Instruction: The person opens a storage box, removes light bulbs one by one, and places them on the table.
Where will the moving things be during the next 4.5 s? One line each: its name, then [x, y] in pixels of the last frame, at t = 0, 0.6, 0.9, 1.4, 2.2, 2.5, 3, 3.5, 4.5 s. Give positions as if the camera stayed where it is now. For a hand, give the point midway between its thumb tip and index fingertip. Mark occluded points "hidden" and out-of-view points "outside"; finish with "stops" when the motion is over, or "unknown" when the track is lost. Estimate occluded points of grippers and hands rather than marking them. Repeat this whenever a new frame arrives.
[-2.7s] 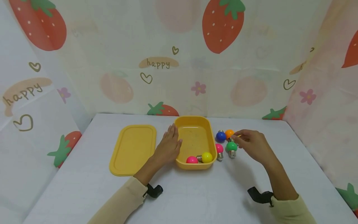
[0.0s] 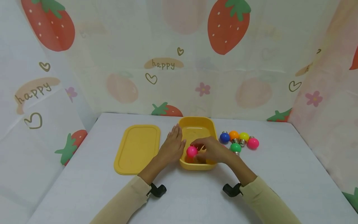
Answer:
pink light bulb: [192, 152] [205, 147] [213, 148] [221, 149] [231, 150] [237, 148] [242, 148] [245, 148] [247, 150]
right hand: [189, 150] [202, 144] [209, 145] [216, 146] [226, 147] [231, 145] [237, 144] [239, 145] [242, 148]

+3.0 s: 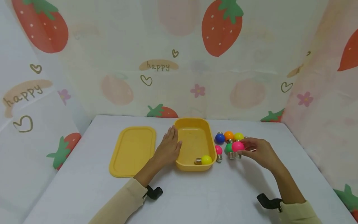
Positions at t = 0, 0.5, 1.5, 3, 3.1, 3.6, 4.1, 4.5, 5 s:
right hand: [233, 145] [235, 145] [238, 148] [238, 148] [239, 147] [238, 144] [233, 144] [227, 146] [218, 151]

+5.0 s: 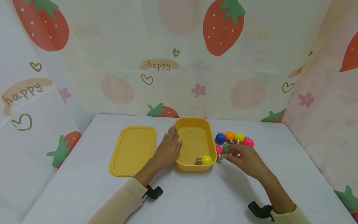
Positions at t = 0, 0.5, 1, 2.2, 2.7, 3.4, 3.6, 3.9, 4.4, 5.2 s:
yellow light bulb: [205, 161] [205, 161] [205, 161] [201, 156] [206, 154] [221, 155] [224, 156] [230, 157] [239, 158] [250, 155]
right hand: [219, 151] [204, 153] [198, 152] [195, 155] [199, 152] [213, 152] [217, 153] [222, 154] [230, 154] [241, 151]

